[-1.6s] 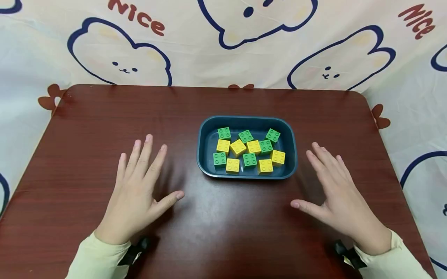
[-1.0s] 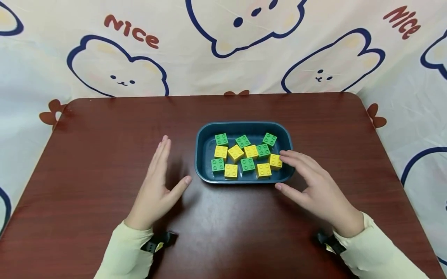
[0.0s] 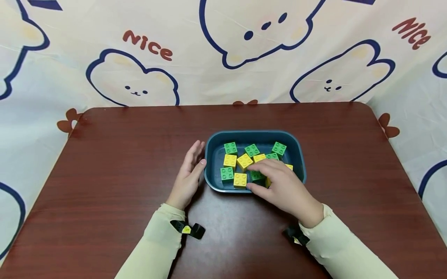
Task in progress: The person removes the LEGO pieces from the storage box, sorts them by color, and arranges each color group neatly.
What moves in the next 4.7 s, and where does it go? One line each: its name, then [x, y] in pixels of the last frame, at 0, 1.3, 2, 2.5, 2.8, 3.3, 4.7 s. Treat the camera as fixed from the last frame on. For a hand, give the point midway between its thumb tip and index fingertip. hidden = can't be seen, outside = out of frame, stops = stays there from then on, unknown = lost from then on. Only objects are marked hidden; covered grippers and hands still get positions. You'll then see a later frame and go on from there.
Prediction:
green LEGO brick: [227, 174] [224, 176] [226, 176] [229, 174] [229, 175] [229, 181] [219, 215]
right hand: [242, 178] [220, 176] [222, 176] [225, 174] [225, 174] [225, 182] [215, 217]

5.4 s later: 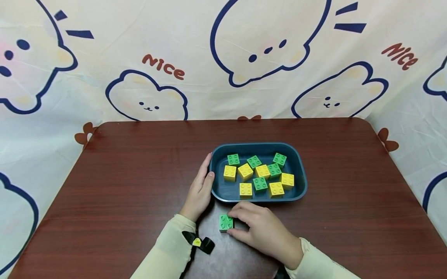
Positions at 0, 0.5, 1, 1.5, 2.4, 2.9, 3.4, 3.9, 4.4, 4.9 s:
right hand: [222, 225] [223, 228] [223, 228] [225, 227] [229, 217] [235, 207] [245, 193] [250, 188] [252, 185] [256, 184]

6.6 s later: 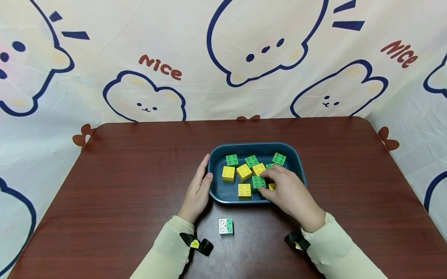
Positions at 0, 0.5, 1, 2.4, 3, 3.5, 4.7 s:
green LEGO brick: [258, 182] [260, 182] [260, 182] [252, 195] [248, 206] [246, 214] [241, 227]
right hand: [254, 183] [255, 184] [256, 183] [248, 199] [245, 211] [242, 219] [239, 232]

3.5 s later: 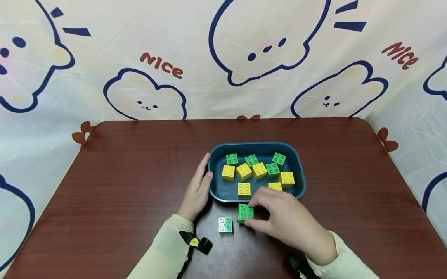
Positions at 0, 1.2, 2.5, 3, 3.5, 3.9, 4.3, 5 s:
green LEGO brick: [246, 213] [241, 226] stops
right hand: [242, 218] [238, 231] [237, 231] stops

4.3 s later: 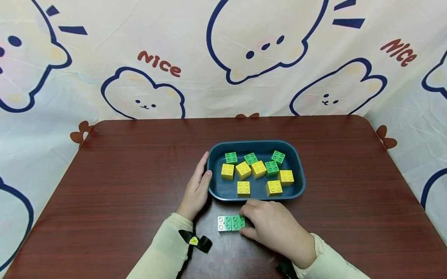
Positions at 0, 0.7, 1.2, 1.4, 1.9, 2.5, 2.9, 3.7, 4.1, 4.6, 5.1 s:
right hand: [236, 227] [235, 226] [233, 219] [234, 217] [236, 208] [241, 198] [245, 192] [252, 184] [254, 182] [257, 179] [261, 170]

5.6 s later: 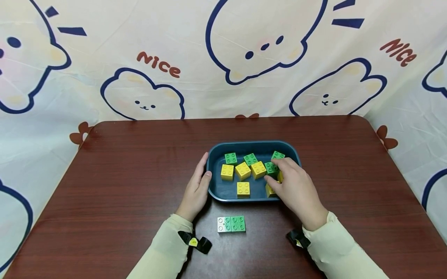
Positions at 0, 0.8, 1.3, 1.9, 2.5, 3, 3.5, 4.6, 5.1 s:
green LEGO brick: [272, 168] [270, 173] [269, 173] [269, 172] [267, 173] [267, 171] [268, 172] [261, 197] [259, 207]
right hand: [264, 169] [265, 169] [265, 170] [265, 171] [263, 173] [264, 171] [265, 173] [258, 199] [258, 211]

